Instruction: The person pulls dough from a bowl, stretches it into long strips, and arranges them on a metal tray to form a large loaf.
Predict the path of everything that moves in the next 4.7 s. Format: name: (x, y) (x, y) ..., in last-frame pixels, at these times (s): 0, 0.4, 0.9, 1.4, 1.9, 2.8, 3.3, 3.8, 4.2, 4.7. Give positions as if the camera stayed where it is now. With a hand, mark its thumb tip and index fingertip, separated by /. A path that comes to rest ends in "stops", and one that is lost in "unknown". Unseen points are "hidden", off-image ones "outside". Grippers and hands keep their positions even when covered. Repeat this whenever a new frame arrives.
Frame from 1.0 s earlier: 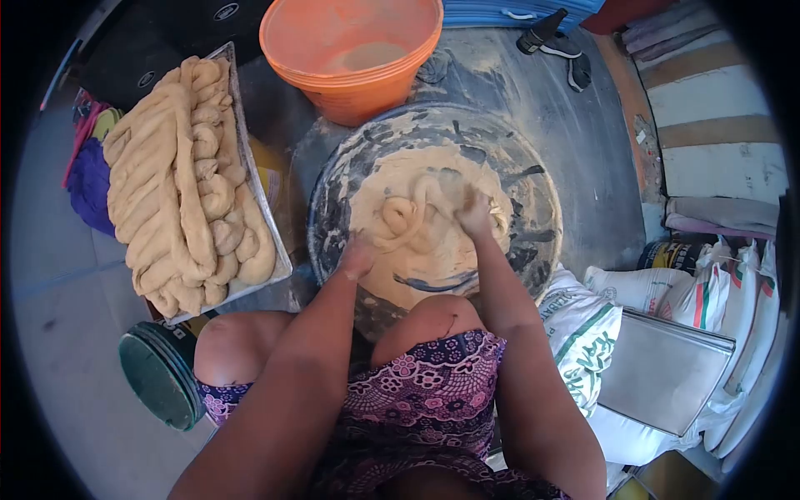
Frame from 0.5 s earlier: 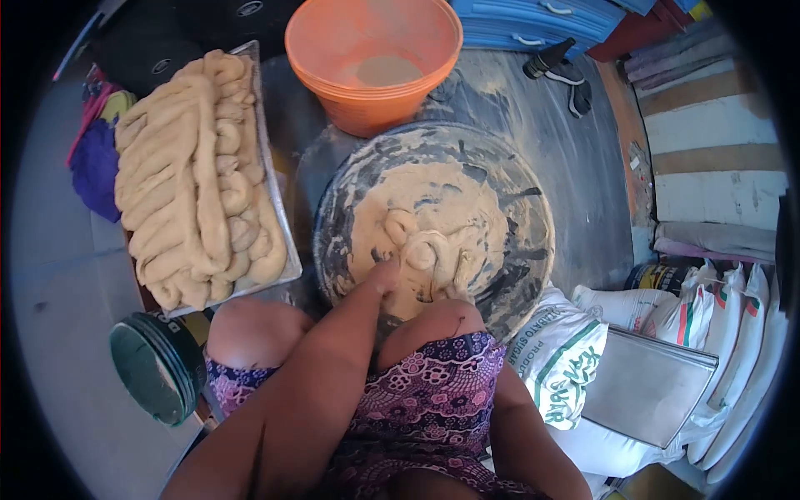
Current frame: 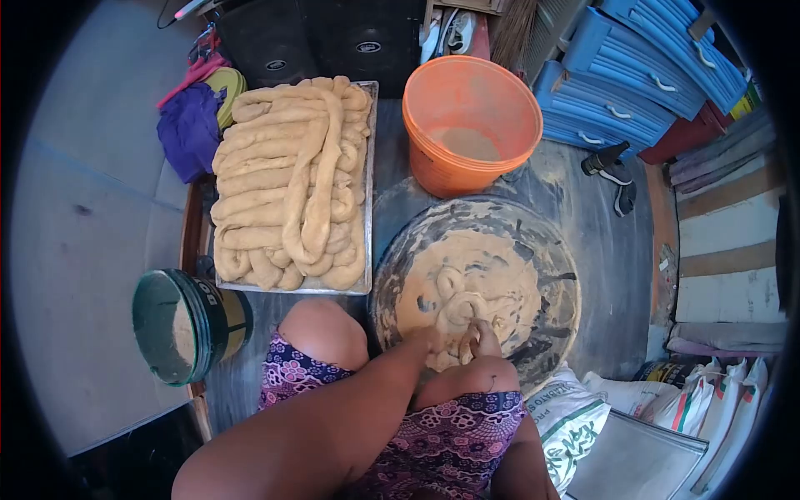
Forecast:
long dough strip: (462, 317) (487, 325) (623, 308) (353, 265) (96, 74) (280, 134) (246, 197) (261, 185) (298, 176) (291, 176)
left hand: (433, 353)/(434, 345) (535, 290)/(523, 266) (769, 188)/(745, 195) (193, 36)/(212, 83) unknown
right hand: (472, 342)/(471, 318) (517, 291)/(517, 278) (519, 290)/(531, 281) (508, 221)/(509, 187) outside (313, 107)/(322, 77) (261, 117)/(264, 89) (298, 290)/(275, 257) (352, 276)/(335, 229) (467, 308)/(474, 298)

